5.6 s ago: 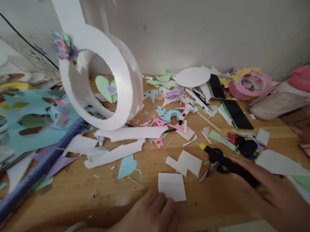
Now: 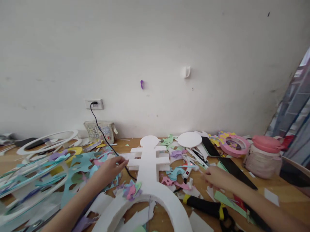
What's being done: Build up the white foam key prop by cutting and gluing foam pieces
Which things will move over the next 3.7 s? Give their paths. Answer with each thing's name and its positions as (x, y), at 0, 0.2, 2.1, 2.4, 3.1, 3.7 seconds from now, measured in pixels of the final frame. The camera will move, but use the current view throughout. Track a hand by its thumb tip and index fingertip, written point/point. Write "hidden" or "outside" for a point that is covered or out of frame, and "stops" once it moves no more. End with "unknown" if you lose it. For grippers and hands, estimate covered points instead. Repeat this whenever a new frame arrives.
white foam key prop: (148, 187) (148, 187) (154, 166) (153, 166) (160, 183) (157, 183)
white hot glue gun: (190, 167) (190, 167) hidden (204, 126) (188, 118) (171, 111)
narrow white foam strip: hidden hidden (133, 171) (120, 173) (131, 183) (150, 125)
left hand: (126, 162)/(123, 172) (144, 146)/(145, 148) (139, 182)/(142, 170) (127, 187)/(129, 173) (134, 199)/(139, 190) (160, 124)/(158, 122)
right hand: (206, 174)/(213, 182) (185, 167)/(190, 176) unknown

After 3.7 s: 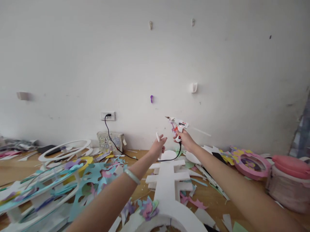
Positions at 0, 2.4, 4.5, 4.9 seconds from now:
white hot glue gun: (179, 125) (179, 141) (191, 159) (193, 160)
narrow white foam strip: (158, 139) (142, 198) (141, 189) (146, 190)
left hand: (168, 138)/(166, 136) (144, 199)/(144, 221) (143, 193)/(146, 190) (143, 192)/(148, 194)
right hand: (174, 129)/(174, 130) (178, 147)/(181, 145) (185, 154)/(186, 155) (149, 194)/(144, 191)

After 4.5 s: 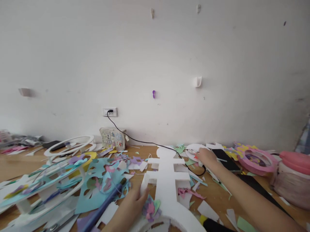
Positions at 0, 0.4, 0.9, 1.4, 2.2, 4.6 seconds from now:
left hand: (147, 188)/(149, 185) (147, 187)/(151, 189) (147, 194)/(149, 197) (147, 193)/(147, 207) (147, 193)/(148, 207) (137, 195)/(147, 181)
right hand: (188, 150)/(189, 151) (153, 189)/(148, 186) (166, 156)/(165, 154) (166, 155)/(167, 155) (167, 160)/(167, 158) (202, 176)/(199, 181)

